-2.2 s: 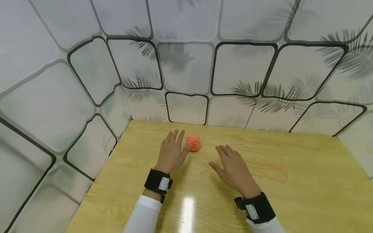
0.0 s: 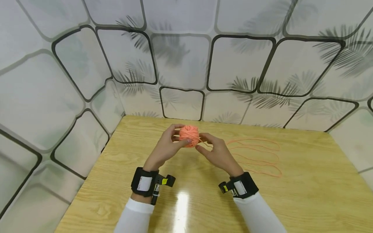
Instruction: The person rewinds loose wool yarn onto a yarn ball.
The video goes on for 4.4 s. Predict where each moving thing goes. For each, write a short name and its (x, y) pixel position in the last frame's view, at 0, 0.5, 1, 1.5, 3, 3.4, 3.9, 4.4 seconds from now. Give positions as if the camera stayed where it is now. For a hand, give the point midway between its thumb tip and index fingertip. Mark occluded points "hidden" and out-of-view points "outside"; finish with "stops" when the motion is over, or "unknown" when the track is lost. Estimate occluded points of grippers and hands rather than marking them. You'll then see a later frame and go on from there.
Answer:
orange yarn ball: (189, 136) (185, 135) (182, 139) (191, 141) (192, 132) (192, 135) (197, 151) (204, 155)
left hand: (188, 133) (184, 132) (184, 134) (188, 137) (190, 131) (193, 133) (200, 149) (201, 152)
right hand: (196, 140) (201, 143) (205, 137) (207, 136) (197, 151) (198, 153) (204, 145) (205, 138)

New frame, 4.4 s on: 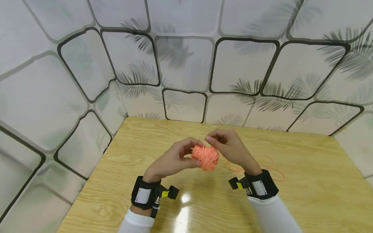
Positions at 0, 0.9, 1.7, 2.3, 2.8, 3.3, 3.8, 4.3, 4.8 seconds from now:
orange yarn ball: (206, 157) (195, 133) (209, 157) (203, 139) (197, 129) (191, 120) (183, 117) (197, 157) (207, 149)
left hand: (203, 154) (193, 132) (206, 153) (197, 137) (194, 128) (189, 120) (184, 119) (199, 155) (201, 145)
right hand: (207, 140) (200, 156) (213, 140) (207, 145) (207, 151) (206, 150) (207, 150) (212, 146) (209, 145)

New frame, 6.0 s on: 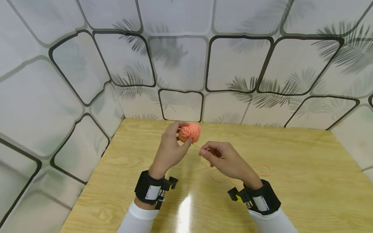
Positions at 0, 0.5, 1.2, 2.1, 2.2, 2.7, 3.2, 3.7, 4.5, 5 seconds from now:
orange yarn ball: (190, 133) (188, 136) (187, 144) (190, 132) (188, 135) (200, 169) (205, 152) (194, 136) (196, 152) (208, 164)
left hand: (190, 132) (188, 135) (189, 145) (189, 133) (189, 136) (199, 165) (197, 150) (192, 135) (197, 149) (206, 160)
right hand: (201, 154) (205, 152) (215, 150) (202, 159) (204, 160) (214, 154) (209, 152) (202, 161) (210, 151) (216, 123)

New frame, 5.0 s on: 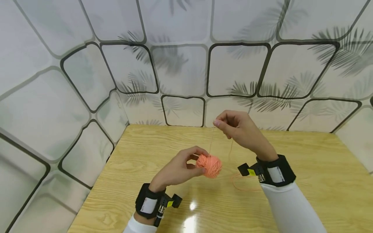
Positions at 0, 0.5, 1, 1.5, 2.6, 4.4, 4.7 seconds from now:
orange yarn ball: (209, 166) (204, 148) (193, 135) (186, 134) (208, 161) (208, 164) (206, 157)
left hand: (207, 162) (199, 148) (188, 136) (184, 134) (204, 158) (204, 162) (201, 156)
right hand: (216, 126) (205, 140) (201, 165) (202, 185) (206, 136) (205, 134) (201, 142)

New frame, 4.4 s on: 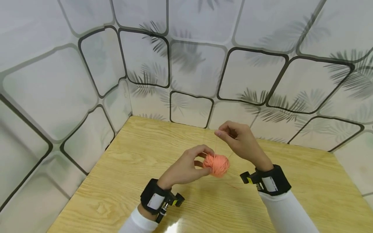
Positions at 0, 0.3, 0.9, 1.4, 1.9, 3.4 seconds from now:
orange yarn ball: (217, 165) (218, 158) (204, 140) (204, 148) (218, 165) (216, 163)
left hand: (213, 163) (212, 157) (200, 139) (203, 148) (213, 160) (213, 161)
right hand: (218, 136) (211, 143) (208, 166) (217, 161) (222, 140) (219, 147)

